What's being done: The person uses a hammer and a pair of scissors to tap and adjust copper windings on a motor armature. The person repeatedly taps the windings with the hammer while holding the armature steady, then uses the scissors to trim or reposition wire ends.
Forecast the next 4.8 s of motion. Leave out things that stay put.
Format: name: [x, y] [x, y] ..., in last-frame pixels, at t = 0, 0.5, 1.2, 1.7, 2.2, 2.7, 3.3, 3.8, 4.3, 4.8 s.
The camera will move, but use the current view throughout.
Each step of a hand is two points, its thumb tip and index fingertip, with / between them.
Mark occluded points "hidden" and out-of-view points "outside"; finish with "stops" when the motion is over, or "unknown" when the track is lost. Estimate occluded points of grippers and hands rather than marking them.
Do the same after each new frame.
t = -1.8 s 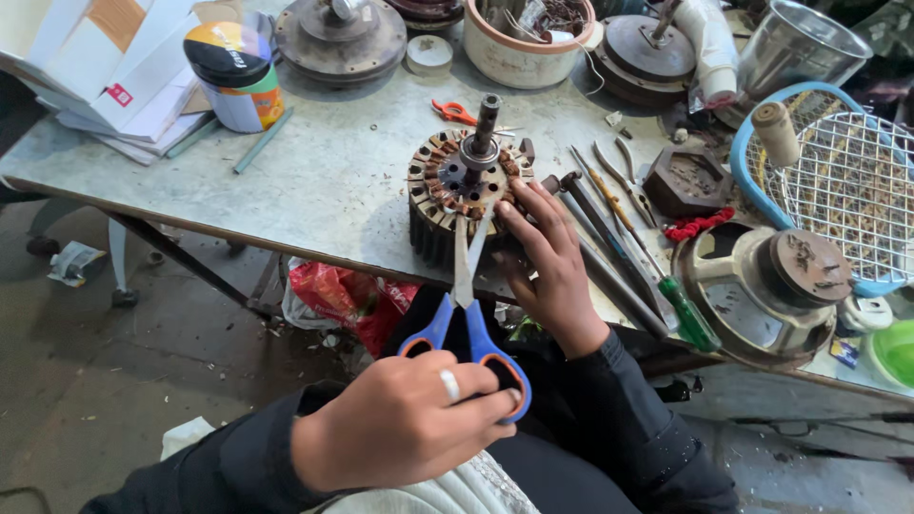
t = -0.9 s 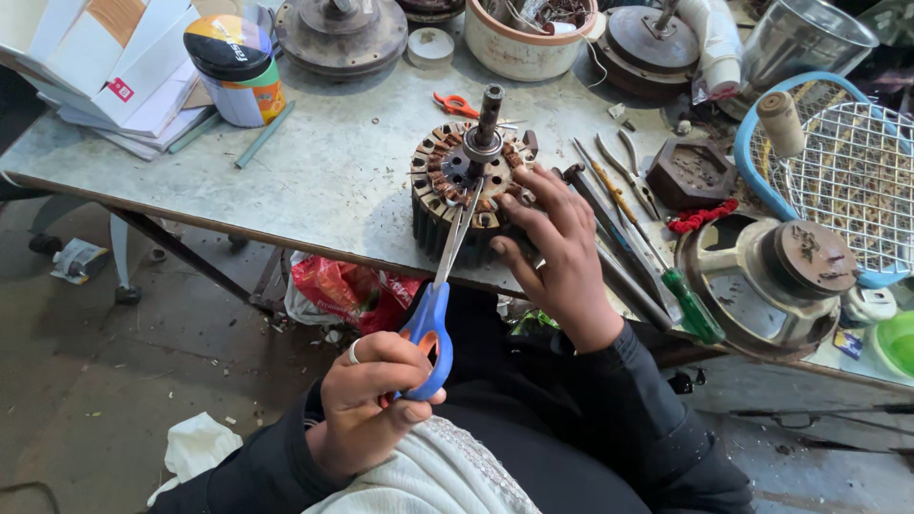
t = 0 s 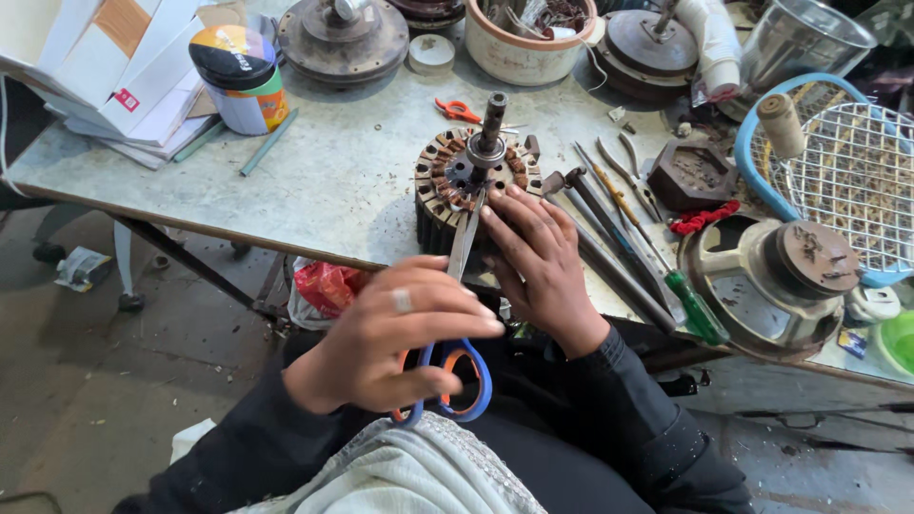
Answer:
blue and orange scissors: [453, 283] [463, 260] [438, 266] [418, 276] [451, 270] [459, 263] [462, 262] [457, 277] [448, 283] [440, 285]
left hand: [457, 389]/[485, 327] [506, 391]/[479, 360] [368, 300]/[402, 337] [314, 260]/[363, 318] [413, 306]/[413, 335] [476, 338]/[454, 348] [430, 310]/[424, 333] [441, 479]/[450, 326] [471, 352]/[419, 266] [449, 350]/[446, 290]
right hand: [494, 257]/[485, 208] [495, 250]/[485, 205] [501, 244]/[484, 203] [500, 242]/[483, 202] [500, 241]/[484, 204] [503, 243]/[485, 206] stops

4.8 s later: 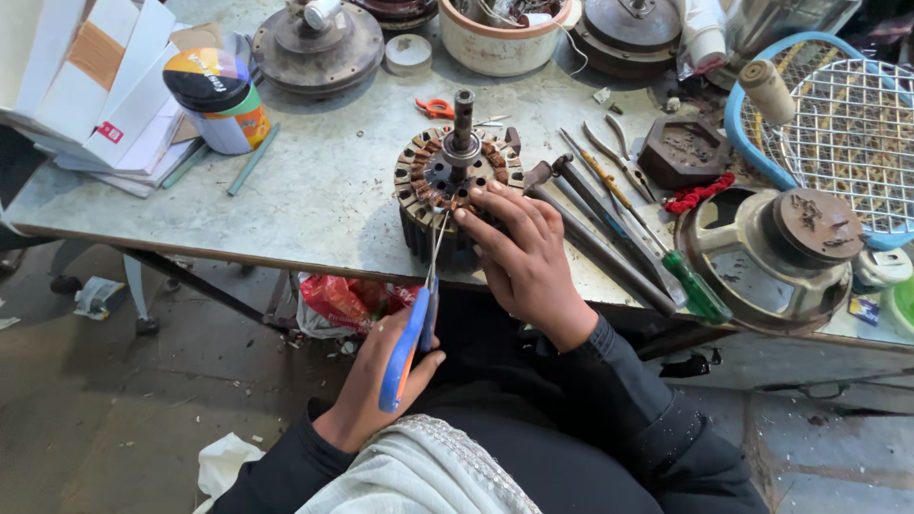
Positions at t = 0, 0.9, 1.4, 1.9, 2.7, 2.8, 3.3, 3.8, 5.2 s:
blue and orange scissors: [424, 297] [423, 305] [430, 300] [427, 302] [439, 302] [426, 302] [405, 301] [424, 299] [405, 298]
motor armature with copper windings: [457, 186] [461, 196] [462, 193] [458, 190] [452, 191] [452, 189] [450, 190] [441, 191] [437, 196]
left hand: [440, 361]/[429, 301] [423, 433]/[347, 363] [442, 458]/[415, 390] [438, 432]/[394, 383] [462, 418]/[475, 409] [444, 419]/[433, 399] [376, 408]/[350, 367] [429, 406]/[456, 399] [412, 406]/[408, 382]

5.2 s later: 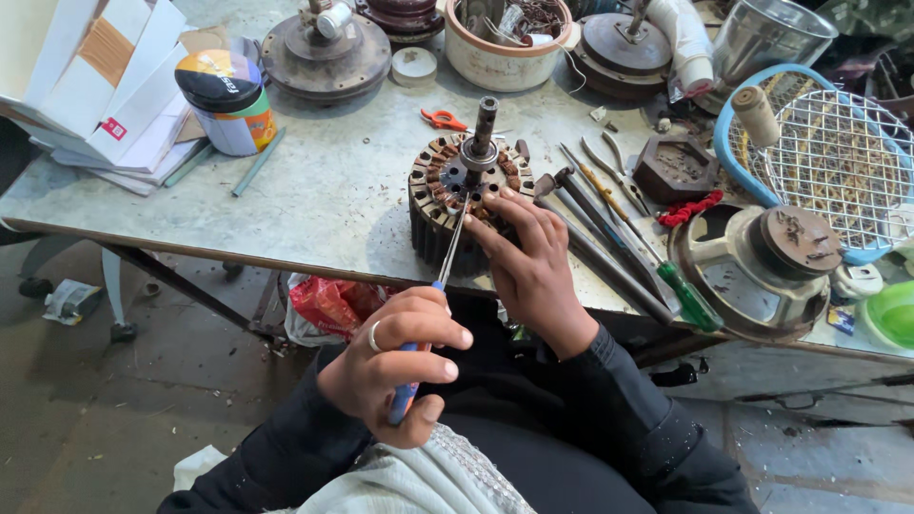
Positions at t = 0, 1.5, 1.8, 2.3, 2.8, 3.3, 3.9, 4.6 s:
blue and orange scissors: [436, 290] [438, 292] [436, 286] [428, 292] [423, 297] [418, 298] [438, 300] [424, 301]
claw hammer: [593, 256] [593, 256] [593, 256] [593, 256] [593, 256] [580, 253] [582, 253] [605, 232]
left hand: [440, 395]/[442, 368] [415, 454]/[424, 383] [416, 435]/[408, 371] [385, 431]/[380, 357] [379, 429]/[376, 354] [385, 422]/[372, 342] [438, 437]/[453, 375] [404, 447]/[415, 369]
right hand: [493, 252]/[469, 217] [491, 251]/[467, 216] [490, 249]/[466, 216] [490, 251]/[465, 216] [511, 264]/[502, 223] [590, 279]/[599, 248] [591, 274]/[599, 244] [619, 266]/[625, 236]

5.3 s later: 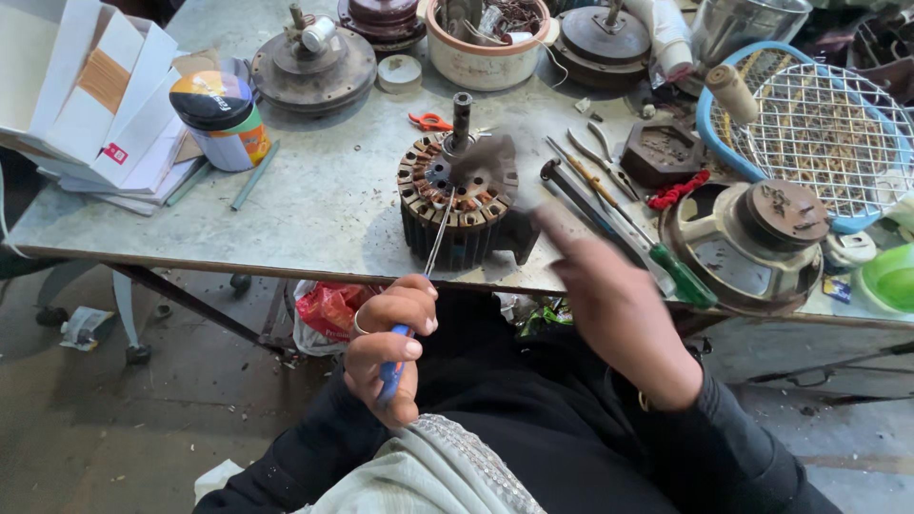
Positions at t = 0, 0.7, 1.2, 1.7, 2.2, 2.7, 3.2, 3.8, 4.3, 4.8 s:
blue and orange scissors: [424, 283] [430, 284] [425, 288] [421, 281] [411, 281] [403, 281] [414, 285] [407, 282] [401, 286] [392, 279]
claw hammer: [536, 214] [519, 223] [527, 216] [521, 216] [534, 204] [560, 196] [603, 186] [709, 172] [572, 207] [501, 216]
left hand: [407, 419]/[411, 347] [430, 411]/[411, 349] [409, 412]/[423, 354] [412, 411]/[421, 362] [402, 403]/[399, 362] [391, 389]/[382, 350] [382, 453]/[396, 355] [367, 441]/[389, 353] [361, 441]/[384, 353] [342, 432]/[368, 347]
right hand: [571, 263]/[569, 198] [551, 277]/[529, 211] [568, 270]/[549, 200] [555, 279]/[548, 222] [569, 278]/[563, 218] [586, 274]/[583, 215] [616, 263]/[621, 196] [592, 257]/[597, 204] [541, 278]/[526, 203] [548, 289]/[539, 245]

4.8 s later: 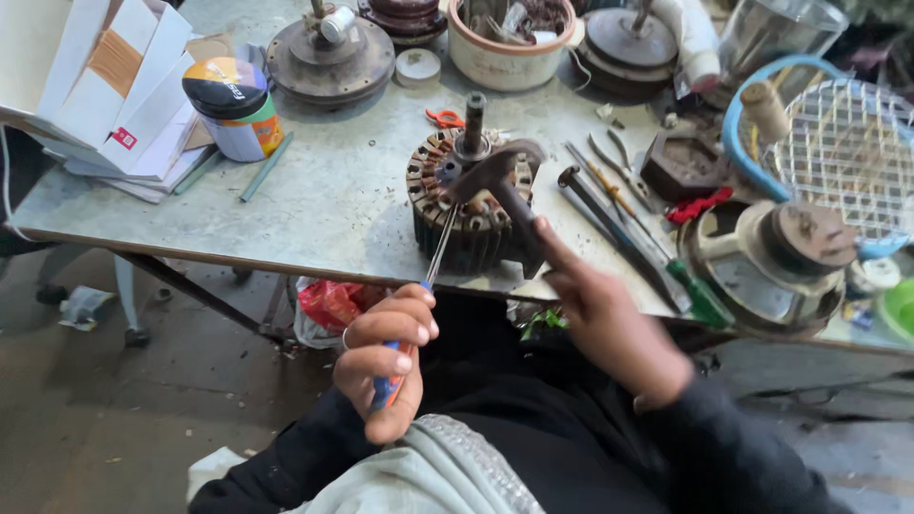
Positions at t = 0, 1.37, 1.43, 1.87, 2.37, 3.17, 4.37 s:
blue and orange scissors: [424, 288] [404, 281] [402, 275] [398, 278] [391, 276] [369, 264] [372, 259]
claw hammer: [530, 224] [541, 239] [543, 228] [537, 238] [535, 240] [569, 233] [593, 241]
left hand: [369, 445]/[398, 358] [295, 386]/[348, 323] [292, 385]/[345, 321] [287, 378]/[340, 318] [269, 362]/[324, 311] [273, 295]/[284, 260] [290, 283]/[276, 235]
right hand: [574, 302]/[567, 255] [571, 299]/[566, 222] [573, 301]/[559, 227] [580, 305]/[572, 250] [569, 304]/[566, 247] [571, 291]/[581, 230] [581, 290]/[598, 233]

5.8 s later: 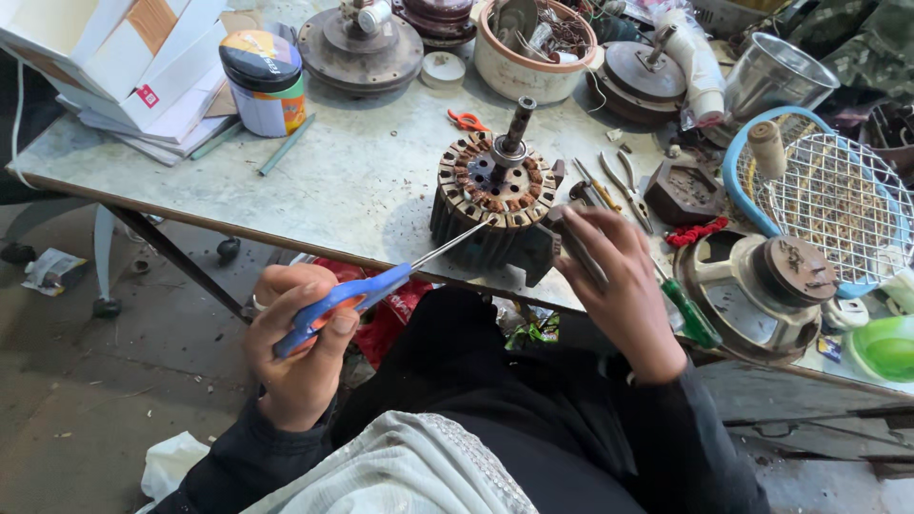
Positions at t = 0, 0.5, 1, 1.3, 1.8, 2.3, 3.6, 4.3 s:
blue and orange scissors: [393, 277] [388, 263] [374, 256] [372, 256] [364, 262] [392, 264] [451, 295] [424, 274]
claw hammer: [583, 257] [633, 292] stops
left hand: [354, 313]/[326, 283] [341, 302]/[312, 271] [322, 297]/[290, 264] [317, 298]/[290, 266] [310, 300]/[278, 263] [348, 301]/[340, 291] [456, 376]/[470, 375] [402, 329]/[398, 314]
right hand: [558, 263]/[570, 216] [515, 236]/[531, 195] [498, 227]/[491, 209] [492, 217]/[489, 204] [506, 216]/[486, 192] [537, 208]/[534, 191] [516, 237]/[524, 193] [516, 235]/[523, 192]

